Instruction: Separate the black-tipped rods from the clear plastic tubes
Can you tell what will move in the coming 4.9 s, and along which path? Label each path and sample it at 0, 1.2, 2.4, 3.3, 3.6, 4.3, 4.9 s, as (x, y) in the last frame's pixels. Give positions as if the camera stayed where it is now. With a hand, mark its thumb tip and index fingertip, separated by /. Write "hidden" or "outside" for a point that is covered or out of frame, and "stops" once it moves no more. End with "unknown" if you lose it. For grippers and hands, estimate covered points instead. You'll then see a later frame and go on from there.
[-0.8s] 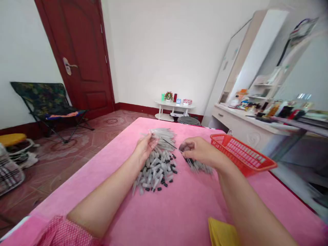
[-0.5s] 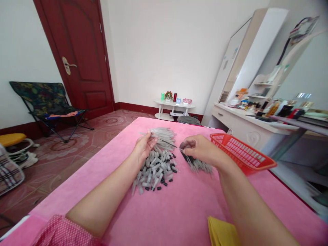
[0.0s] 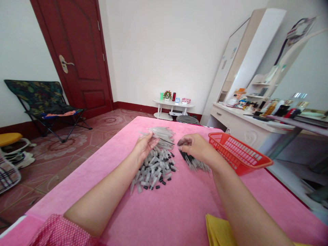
clear plastic pen tube: (152, 136) (150, 135) (149, 136) (159, 140) stops
small pen tip: hidden hidden (174, 152) (172, 141) (171, 141) (172, 141) hidden
left hand: (152, 133)/(154, 134) (151, 133)/(152, 133) (152, 132)/(152, 132) (163, 135)/(164, 137) (163, 135)/(164, 137) (165, 137)/(166, 138) (166, 138)/(166, 139)
right hand: (183, 147)/(177, 146) (173, 168)/(169, 163) (176, 155)/(174, 153) (173, 143)/(172, 140) (172, 143)/(172, 140) (173, 142)/(173, 141) (174, 140)/(173, 148)

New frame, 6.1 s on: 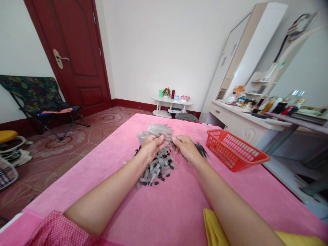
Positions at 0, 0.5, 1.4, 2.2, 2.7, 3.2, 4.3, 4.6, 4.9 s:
clear plastic pen tube: (160, 138) (158, 138) hidden (167, 138) (170, 141) (173, 147) hidden hidden hidden
clear pen cap: hidden hidden (184, 134) (180, 137) (180, 140) hidden hidden hidden hidden
right hand: (172, 138)/(173, 146) (169, 139)/(170, 147) (183, 135)/(183, 135) (181, 137)/(180, 136) (180, 139)/(181, 139) (178, 149)/(176, 151) (175, 142)/(174, 143) (169, 150)/(167, 148) (170, 152)/(169, 150)

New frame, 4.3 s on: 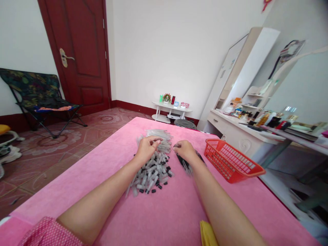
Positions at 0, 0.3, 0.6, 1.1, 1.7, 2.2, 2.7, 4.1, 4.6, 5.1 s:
clear plastic pen tube: (156, 141) (156, 143) (157, 144) (155, 142) (163, 143) (153, 139) (148, 139) (156, 141) (148, 137) (150, 139)
black-tipped rod: hidden hidden hidden hidden hidden hidden (176, 148) (166, 144) hidden hidden
left hand: (160, 141)/(163, 140) (160, 143)/(163, 141) (162, 144)/(164, 142) (159, 143)/(162, 141) (164, 145)/(166, 144) (158, 137)/(159, 138) (153, 138)/(153, 138) (159, 140)/(160, 140) (150, 137)/(152, 134) (153, 139)/(154, 138)
right hand: (175, 149)/(174, 150) (169, 157)/(166, 155) (169, 159)/(168, 156) (171, 155)/(169, 150) (178, 146)/(177, 145) (179, 154)/(183, 154) (182, 155)/(181, 156) (175, 144)/(173, 143) (173, 157)/(168, 154) (175, 158)/(171, 155)

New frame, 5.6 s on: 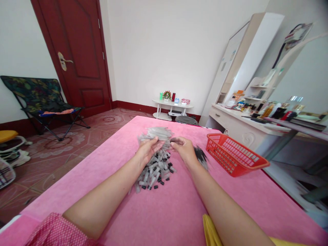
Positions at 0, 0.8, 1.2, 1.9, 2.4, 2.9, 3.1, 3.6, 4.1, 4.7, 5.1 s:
clear plastic pen tube: (155, 139) (157, 141) (158, 141) (158, 141) (158, 141) (158, 141) (159, 141) (158, 141) (158, 141) (152, 134) (155, 139)
clear pen cap: hidden hidden hidden hidden hidden hidden hidden hidden hidden (169, 152) (174, 147)
right hand: (171, 143)/(171, 141) (171, 144)/(171, 141) (171, 143)/(171, 141) (171, 143)/(170, 142) (170, 142)/(170, 146) (171, 141)/(171, 144) (172, 140)/(172, 145) (169, 141)/(171, 147) (170, 140)/(171, 148) (170, 155)/(168, 153) (175, 149)/(174, 149)

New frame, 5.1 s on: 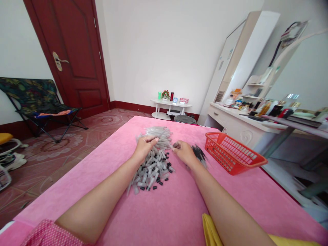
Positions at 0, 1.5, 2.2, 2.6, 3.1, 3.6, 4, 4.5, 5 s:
clear plastic pen tube: (153, 139) (167, 143) (171, 151) (214, 131) hidden hidden hidden hidden hidden
clear plastic pen tube: hidden hidden hidden hidden hidden (152, 143) (146, 135) (144, 132) (139, 134)
clear pen cap: (173, 147) (178, 143) hidden hidden hidden hidden hidden hidden hidden
left hand: (160, 139)/(160, 137) (163, 146)/(166, 143) (165, 146)/(167, 143) (142, 141)/(146, 138) (139, 142)/(144, 139) (144, 143)/(148, 139) (144, 138)/(148, 135) (151, 131)/(150, 130) (143, 127)/(145, 130)
right hand: (174, 149)/(173, 148) (178, 144)/(179, 146) (172, 152)/(179, 156) (210, 131)/(212, 134) (188, 143)/(188, 144) (169, 148)/(169, 149) (177, 150)/(174, 150) (173, 157)/(169, 155) (185, 151)/(187, 152)

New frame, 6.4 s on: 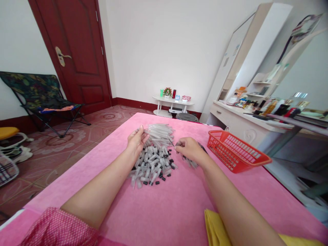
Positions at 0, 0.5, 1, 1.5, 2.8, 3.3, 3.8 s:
clear plastic pen tube: (138, 131) (140, 131) (155, 135) (149, 131) (158, 137) stops
black-tipped rod: (175, 146) (171, 147) (172, 138) hidden hidden hidden hidden
small pen tip: hidden hidden hidden (169, 151) (171, 139) stops
left hand: (143, 126)/(143, 129) (145, 126)/(145, 129) (163, 134)/(163, 133) (151, 131)/(151, 128) (163, 134)/(162, 135) stops
right hand: (178, 149)/(178, 151) (174, 151)/(175, 154) (177, 136)/(176, 138) (173, 154)/(170, 151) (172, 141)/(173, 139) stops

